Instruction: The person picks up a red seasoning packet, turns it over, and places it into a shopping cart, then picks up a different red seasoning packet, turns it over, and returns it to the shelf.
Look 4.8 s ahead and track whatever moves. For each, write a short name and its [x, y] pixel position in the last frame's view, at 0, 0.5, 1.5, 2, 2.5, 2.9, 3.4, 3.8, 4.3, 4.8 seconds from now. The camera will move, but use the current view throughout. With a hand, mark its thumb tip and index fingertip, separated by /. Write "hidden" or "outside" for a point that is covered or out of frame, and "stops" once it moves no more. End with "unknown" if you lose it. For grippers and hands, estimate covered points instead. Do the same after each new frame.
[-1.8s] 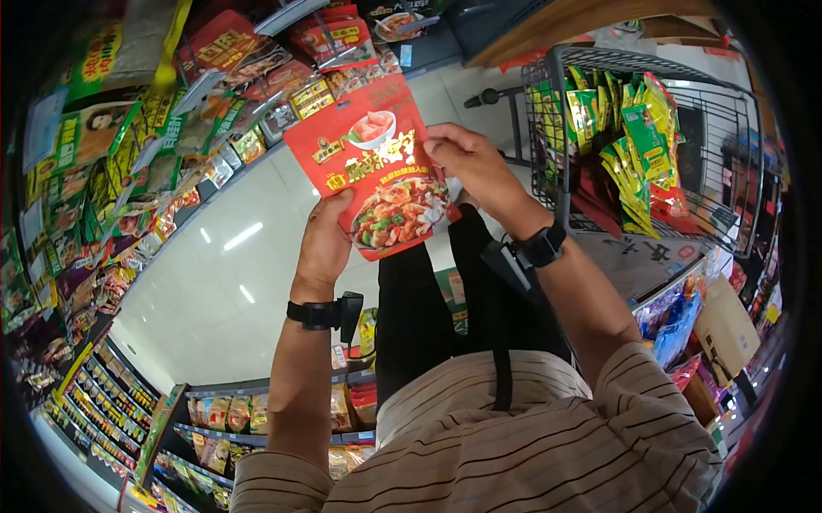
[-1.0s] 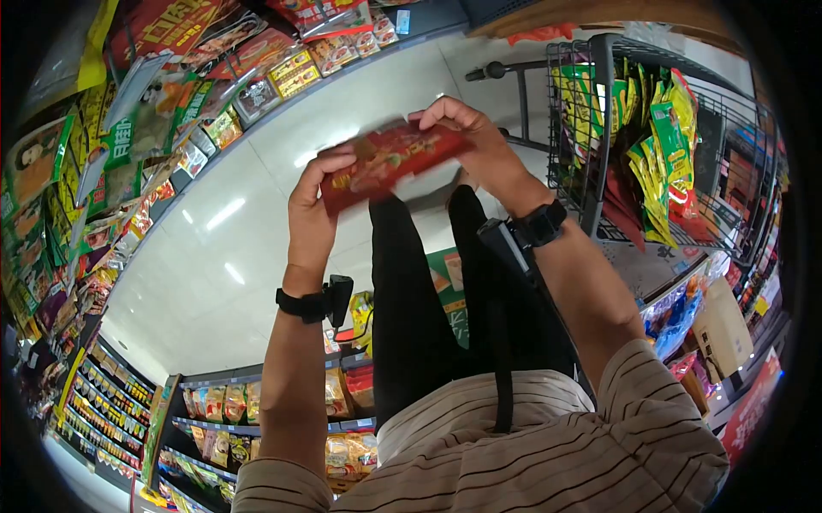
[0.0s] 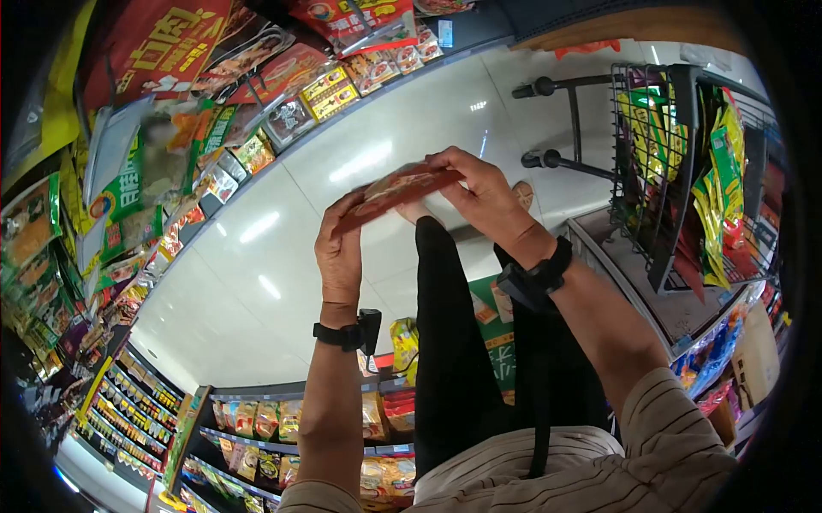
bright red spicy hot pot seasoning packet: [398, 192] [353, 142] [304, 105] [292, 100] [283, 97] [281, 90] [296, 80] [296, 66] [307, 46] [303, 45]
left hand: [361, 213]/[362, 196] [322, 155]/[334, 155] [278, 121]/[289, 121] [261, 120]/[274, 119] [260, 119]/[272, 114] [257, 118]/[266, 114] [272, 96]/[278, 90] [238, 97]/[265, 83] [232, 79]/[251, 61] [247, 117]/[278, 106]
right hand: [437, 184]/[435, 169] [385, 122]/[389, 127] [327, 86]/[339, 92] [314, 79]/[326, 88] [309, 72]/[313, 75] [309, 70]/[315, 68] [335, 94]/[341, 72] [391, 146]/[395, 126] [401, 158]/[403, 141] [422, 168]/[421, 155]

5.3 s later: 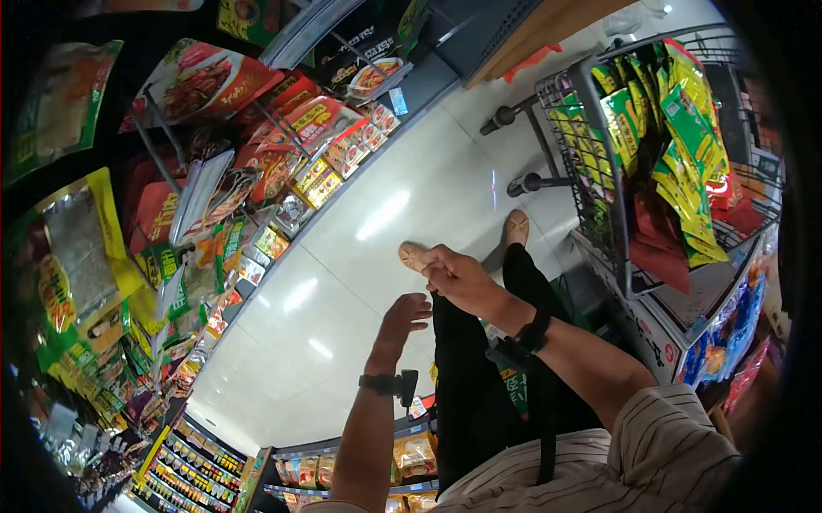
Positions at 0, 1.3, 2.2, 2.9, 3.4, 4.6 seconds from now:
dark red braised meat seasoning packet: [658, 246] [658, 246] [664, 237] hidden hidden [575, 477]
left hand: [412, 298]/[424, 298] [537, 386]/[520, 359] [512, 428]/[495, 392] [574, 464]/[559, 402] unknown
right hand: [431, 269]/[422, 261] [712, 277]/[707, 266] [686, 222]/[683, 215] unknown

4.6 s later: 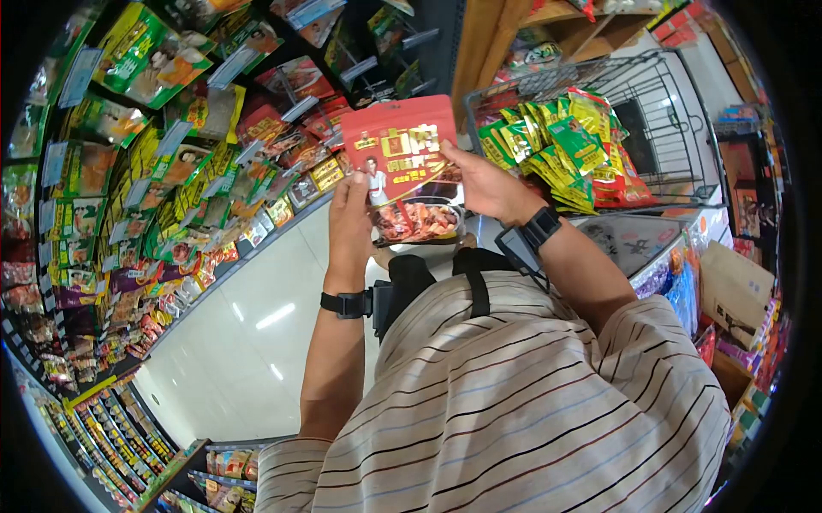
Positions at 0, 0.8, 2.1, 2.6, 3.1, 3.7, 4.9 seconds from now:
dark red braised meat seasoning packet: [406, 173] [420, 185] [383, 188] [313, 162] [207, 203] [212, 241] [187, 204]
left hand: [358, 175]/[368, 170] [385, 206]/[385, 211] [351, 224]/[354, 228] [297, 207]/[279, 182] [216, 209]/[245, 187] [196, 253]/[217, 230] [161, 235]/[186, 203]
right hand: [445, 140]/[416, 152] [455, 155]/[430, 165] [407, 150]/[386, 162] [338, 133]/[322, 144] [196, 254]/[198, 223] [238, 218]/[244, 223] [225, 182]/[230, 189]

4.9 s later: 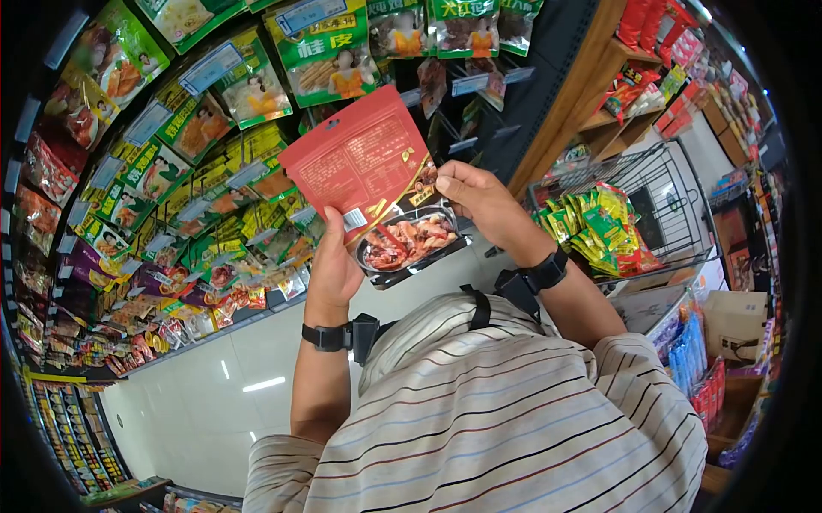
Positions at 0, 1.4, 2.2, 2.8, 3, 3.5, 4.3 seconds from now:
dark red braised meat seasoning packet: [375, 187] [397, 217] [374, 206] [359, 183] [359, 182] [361, 169] [362, 166]
left hand: [327, 206]/[359, 189] [404, 259]/[393, 236] [351, 213]/[353, 217] [335, 196]/[339, 198] [332, 195]/[332, 196] [333, 186]/[347, 186] [335, 187]/[347, 184]
right hand: [440, 178]/[433, 187] [396, 228]/[403, 229] [390, 205]/[388, 208] [375, 181]/[378, 183] [374, 177]/[381, 180] [366, 164]/[364, 166] [371, 171]/[374, 171]

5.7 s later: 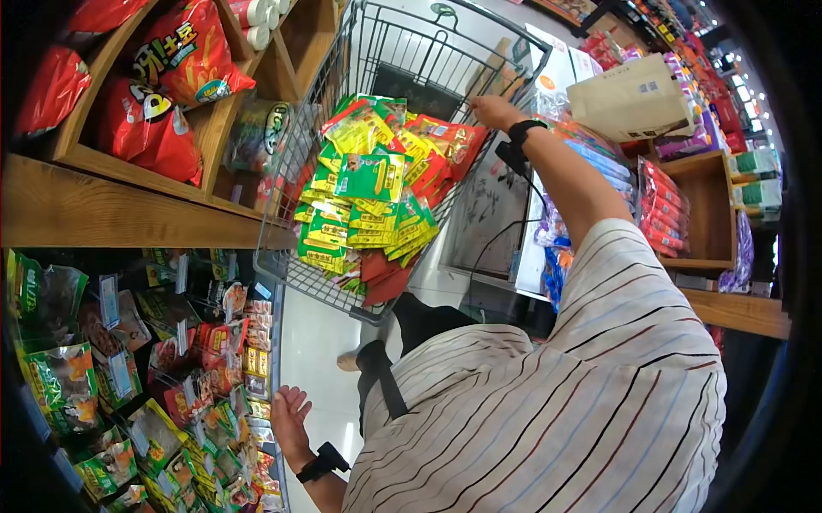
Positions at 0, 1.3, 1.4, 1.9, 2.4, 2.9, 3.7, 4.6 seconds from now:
bright red spicy hot pot seasoning packet: [450, 141] [444, 138] [443, 137] [437, 112] [282, 252] [257, 330] [257, 334] [280, 364]
left hand: [275, 397]/[287, 388] [290, 393]/[301, 387] [291, 393]/[302, 386] [294, 325]/[289, 312] [292, 302]/[274, 271] [225, 384]/[228, 348] [247, 394]/[246, 368] [266, 411]/[267, 389]
right hand: [477, 110]/[473, 109] [466, 125]/[469, 123] [464, 125]/[468, 124] [443, 66]/[442, 67] [308, 194]/[283, 195] [282, 332]/[283, 321] [277, 342]/[277, 337] [274, 364]/[274, 362]

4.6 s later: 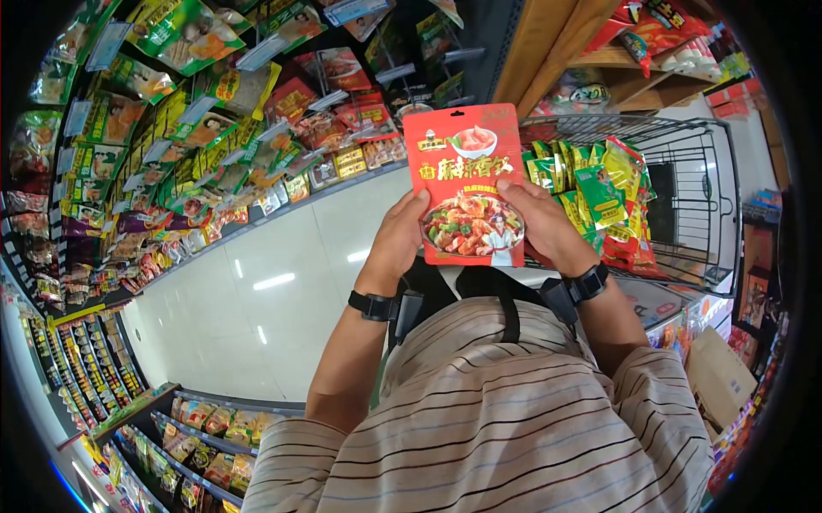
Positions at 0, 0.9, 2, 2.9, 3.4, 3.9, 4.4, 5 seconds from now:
bright red spicy hot pot seasoning packet: [465, 186] [438, 207] [376, 185] [353, 171] [354, 165] [364, 152] [368, 156] [360, 166]
left hand: [424, 191]/[440, 183] [398, 210]/[414, 204] [346, 191]/[360, 191] [325, 171]/[359, 158] [324, 165]/[359, 156] [306, 161]/[354, 148] unknown
right hand: [504, 182]/[487, 180] [472, 189]/[461, 190] [400, 170]/[393, 179] [400, 147]/[406, 135] [395, 149]/[395, 159] [411, 146]/[408, 155] [415, 147]/[413, 158] [405, 157]/[398, 163]

